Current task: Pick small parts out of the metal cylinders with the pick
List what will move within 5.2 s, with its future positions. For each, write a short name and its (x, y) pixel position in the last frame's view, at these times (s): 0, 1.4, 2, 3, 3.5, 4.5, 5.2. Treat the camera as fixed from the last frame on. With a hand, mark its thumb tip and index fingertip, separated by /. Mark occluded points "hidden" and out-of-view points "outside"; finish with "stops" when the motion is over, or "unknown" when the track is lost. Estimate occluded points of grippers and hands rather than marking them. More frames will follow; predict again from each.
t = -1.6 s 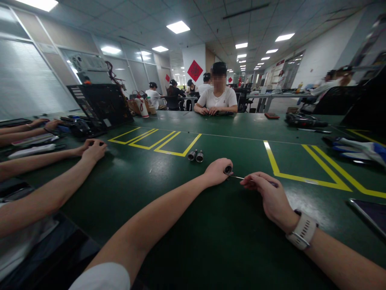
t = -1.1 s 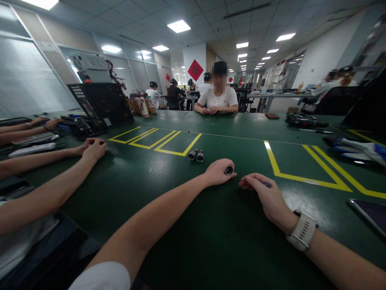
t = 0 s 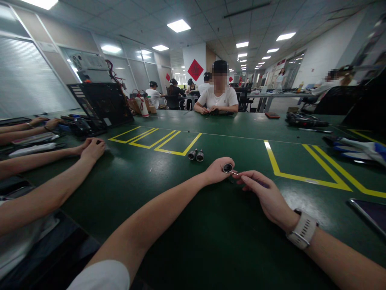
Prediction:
purple-handled pick: (250, 179) (250, 177) (251, 177) (253, 180) (261, 178) (260, 175) (260, 174)
metal cylinder with stem: (227, 168) (229, 170) (228, 169) (227, 168) (229, 170) (226, 162) (235, 177)
left hand: (237, 172)/(231, 171) (234, 174)/(232, 173) (233, 171)/(230, 171) (234, 173)/(230, 171) (235, 174)/(231, 172) (236, 164)/(228, 160) (244, 190)/(244, 174)
right hand: (242, 176)/(238, 176) (245, 174)/(241, 175) (247, 175)/(245, 176) (245, 176)/(245, 179) (252, 174)/(252, 177) (250, 171)/(249, 169) (247, 174)/(246, 170)

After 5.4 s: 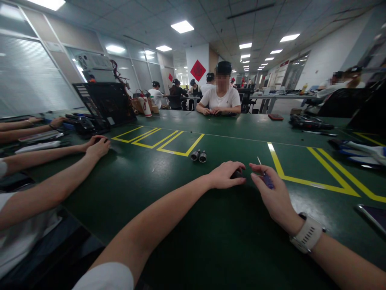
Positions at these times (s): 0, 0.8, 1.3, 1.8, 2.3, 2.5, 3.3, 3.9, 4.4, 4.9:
purple-handled pick: (265, 175) (232, 173) (269, 164) (291, 162) (294, 159) (298, 155) (260, 169) (253, 184) (255, 178) (254, 179)
metal cylinder with stem: (238, 173) hidden hidden (288, 167) (291, 164) (292, 164) (298, 169) stops
metal cylinder with stem: (203, 157) hidden hidden hidden hidden hidden (227, 164) (233, 171) stops
left hand: (246, 182)/(246, 170) (210, 150)/(206, 150) (211, 154)/(206, 155) (213, 158)/(208, 157) (213, 161)/(209, 158) (218, 161)/(211, 158) (237, 171)/(235, 163) (240, 179)/(237, 174) (239, 176)/(236, 173) (238, 176)/(235, 173)
right hand: (251, 175)/(251, 168) (227, 175)/(226, 177) (266, 166)/(265, 169) (285, 165)/(285, 168) (284, 162)/(286, 162) (287, 155)/(285, 154) (263, 165)/(257, 167) (244, 180)/(241, 185) (247, 174)/(241, 177) (244, 176)/(241, 177)

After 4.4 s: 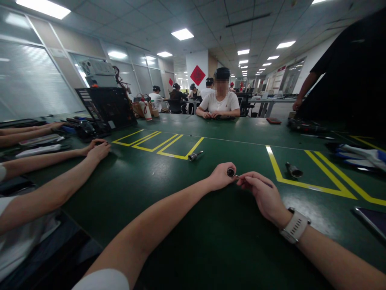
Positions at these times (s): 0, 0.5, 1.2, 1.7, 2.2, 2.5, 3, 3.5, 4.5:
purple-handled pick: (253, 180) (252, 182) (253, 179) (252, 181) (250, 179) (257, 178) (259, 182) (249, 191) (253, 184)
metal cylinder with stem: (230, 172) (230, 172) (230, 172) (231, 171) (230, 171) (232, 172) (229, 177) stops
left hand: (238, 178)/(235, 175) (237, 179)/(234, 175) (237, 178)/(234, 176) (236, 177)/(234, 175) (237, 177)/(234, 174) (238, 181)/(237, 171) (237, 186)/(235, 176) stops
right hand: (245, 176)/(240, 179) (243, 178)/(240, 179) (245, 176)/(241, 178) (242, 178)/(239, 179) (246, 175)/(241, 177) (250, 171)/(246, 176) (250, 171)/(248, 186) (236, 185)/(239, 196) (241, 173)/(238, 185)

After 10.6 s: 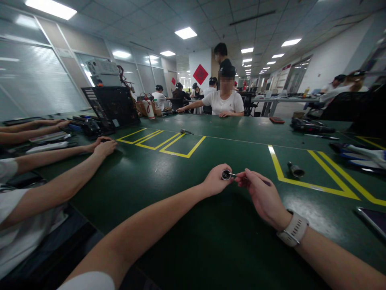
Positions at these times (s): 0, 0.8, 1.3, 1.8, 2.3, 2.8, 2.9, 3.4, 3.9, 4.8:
right hand: (246, 171)/(239, 175) (240, 174)/(235, 180) (249, 169)/(243, 176) (240, 173)/(235, 181) (248, 169)/(242, 176) (243, 173)/(238, 180) (243, 174)/(238, 182) (242, 175)/(237, 185) (241, 175)/(237, 184) (249, 169)/(243, 176)

